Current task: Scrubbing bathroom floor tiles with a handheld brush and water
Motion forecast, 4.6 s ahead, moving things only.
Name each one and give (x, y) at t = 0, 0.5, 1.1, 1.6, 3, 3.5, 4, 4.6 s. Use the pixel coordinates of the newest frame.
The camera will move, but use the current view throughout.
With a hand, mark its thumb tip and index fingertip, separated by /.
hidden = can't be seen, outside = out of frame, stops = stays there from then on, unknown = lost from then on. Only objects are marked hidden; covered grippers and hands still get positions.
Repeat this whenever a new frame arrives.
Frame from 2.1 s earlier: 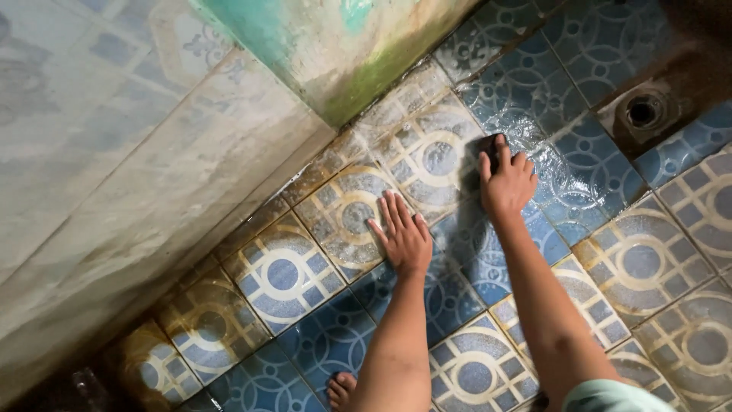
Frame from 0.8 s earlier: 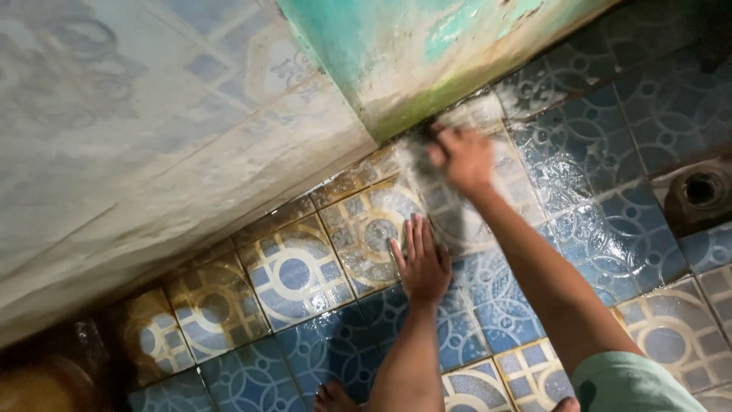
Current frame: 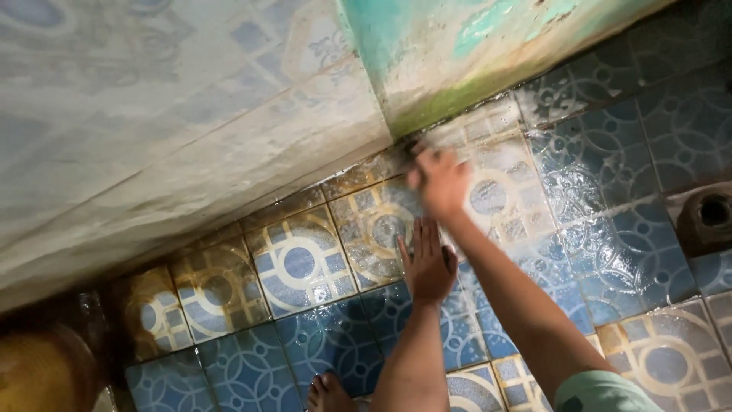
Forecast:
small black scrub brush: (419, 156) (427, 172) (469, 217) (456, 199) (462, 147) (497, 150) (529, 196) (534, 219)
right hand: (411, 174)/(421, 152) (421, 185)/(429, 166) (467, 236)/(464, 207) (442, 212)/(453, 192) (439, 136)/(454, 136) (494, 142)/(506, 144) (518, 199)/(532, 184) (523, 220)/(543, 207)

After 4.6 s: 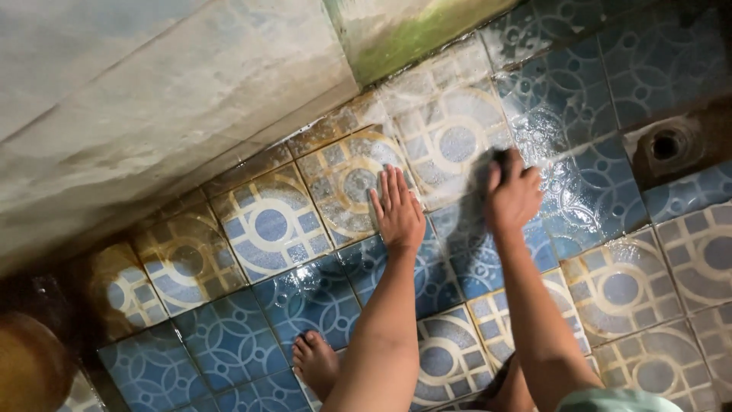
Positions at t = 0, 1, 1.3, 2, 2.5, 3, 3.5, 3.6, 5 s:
small black scrub brush: (503, 165) (507, 238) (510, 245) (495, 247) (486, 249) (485, 250) (470, 261) (439, 276) (449, 217)
left hand: (411, 192)/(399, 168) (424, 202)/(419, 176) (424, 200)/(420, 176) (427, 199)/(422, 176) (430, 199)/(425, 176) (429, 199)/(424, 175) (428, 199)/(424, 176) (427, 198)/(424, 175) (408, 199)/(413, 178)
right hand: (493, 166)/(512, 152) (502, 240)/(515, 229) (505, 241)/(520, 230) (498, 254)/(509, 245) (481, 250)/(494, 238) (482, 248)/(494, 237) (468, 260)/(480, 247) (441, 275)/(450, 257) (435, 225)/(443, 204)

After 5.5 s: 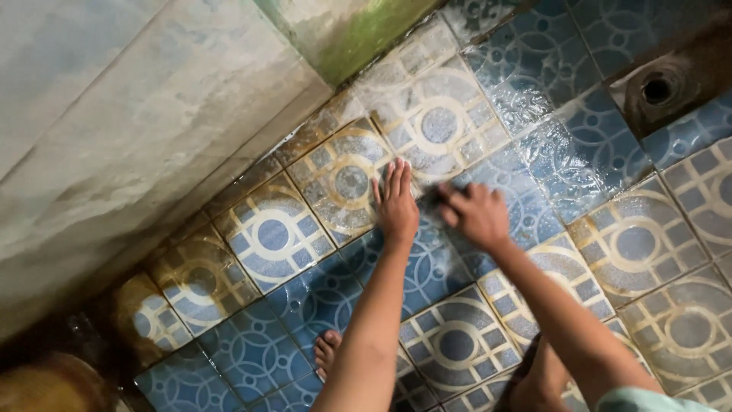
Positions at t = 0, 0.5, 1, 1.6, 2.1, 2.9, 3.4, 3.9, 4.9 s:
small black scrub brush: (447, 197) (445, 206) (455, 232) (441, 188) (455, 219) (475, 156) (511, 195) (468, 187) (548, 172)
left hand: (408, 188)/(407, 165) (405, 188)/(407, 163) (403, 188)/(407, 165) (402, 191)/(404, 167) (400, 190)/(404, 166) (401, 192)/(404, 168) (398, 192)/(402, 169) (392, 197)/(397, 176) (411, 188)/(397, 169)
right hand: (441, 209)/(440, 186) (436, 215)/(439, 203) (445, 254)/(450, 236) (435, 198)/(445, 186) (454, 233)/(462, 221) (468, 149)/(487, 150) (509, 182)/(524, 190) (451, 182)/(476, 182) (541, 159)/(558, 172)

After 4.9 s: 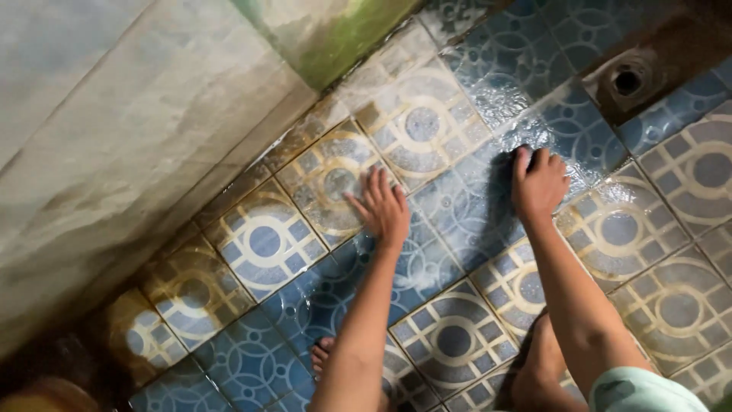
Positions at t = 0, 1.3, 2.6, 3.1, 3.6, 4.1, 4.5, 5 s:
small black scrub brush: (526, 162) (547, 12) (543, 0) (535, 9) (525, 54) (503, 113) (520, 148) (470, 173)
left hand: (397, 186)/(382, 169) (421, 162)/(403, 141) (459, 133)/(440, 113) (453, 131)/(436, 109) (453, 129)/(436, 107) (452, 124)/(435, 104) (454, 145)/(441, 122) (417, 184)/(407, 166)
right hand: (518, 150)/(536, 162) (538, 7)/(559, 10) outside/(552, 5) (523, 10)/(545, 6) (513, 51)/(536, 48) (491, 114)/(511, 112) (513, 150)/(528, 142) (462, 186)/(473, 161)

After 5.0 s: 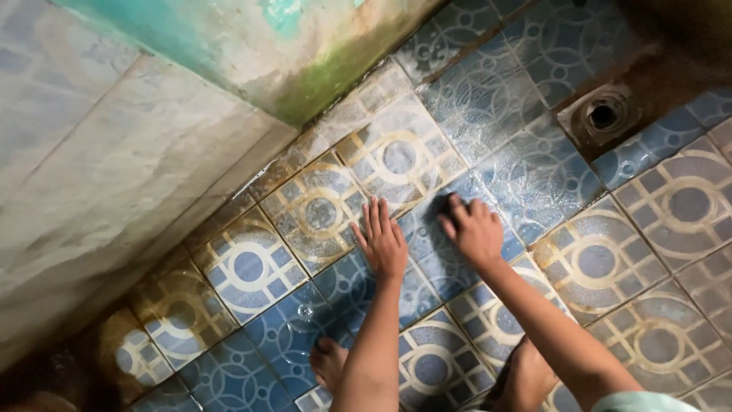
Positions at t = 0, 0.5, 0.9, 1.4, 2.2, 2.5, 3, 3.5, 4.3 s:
small black scrub brush: (450, 207) (432, 209) (417, 242) (438, 271) (397, 97) (373, 102) (364, 98) (385, 82) (349, 194)
left hand: (393, 219)/(384, 200) (387, 218)/(387, 199) (375, 202)/(364, 184) (374, 200)/(364, 183) (375, 198)/(354, 181) (376, 201)/(352, 183) (376, 199)/(351, 180) (377, 201)/(354, 181) (359, 249)/(339, 235)
right hand: (441, 219)/(453, 195) (422, 220)/(429, 199) (404, 259)/(402, 237) (431, 293)/(427, 278) (390, 105)/(403, 90) (372, 118)/(379, 106) (360, 111)/(366, 98) (379, 98)/(388, 88) (349, 206)/(348, 188)

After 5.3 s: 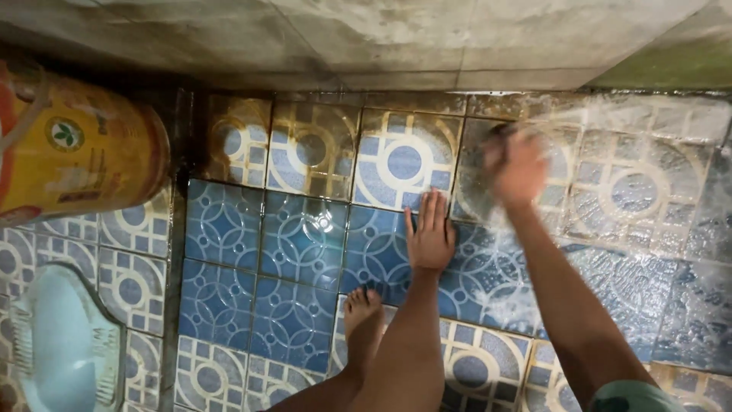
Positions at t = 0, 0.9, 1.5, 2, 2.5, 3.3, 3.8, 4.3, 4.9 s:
small black scrub brush: (502, 141) (466, 142) (465, 170) (528, 203) (533, 195) (478, 217) (568, 203) (489, 168) (471, 125)
left hand: (448, 220)/(444, 195) (444, 218)/(433, 194) (443, 219)/(431, 194) (456, 200)/(447, 180) (457, 197)/(455, 179) (451, 198)/(461, 174) stops
right hand: (495, 148)/(510, 138) (454, 153)/(467, 137) (452, 182)/(462, 162) (514, 213)/(534, 203) (520, 201)/(536, 191) (464, 234)/(476, 220) (557, 212)/(568, 200) (472, 179)/(484, 159) (452, 134)/(472, 116)

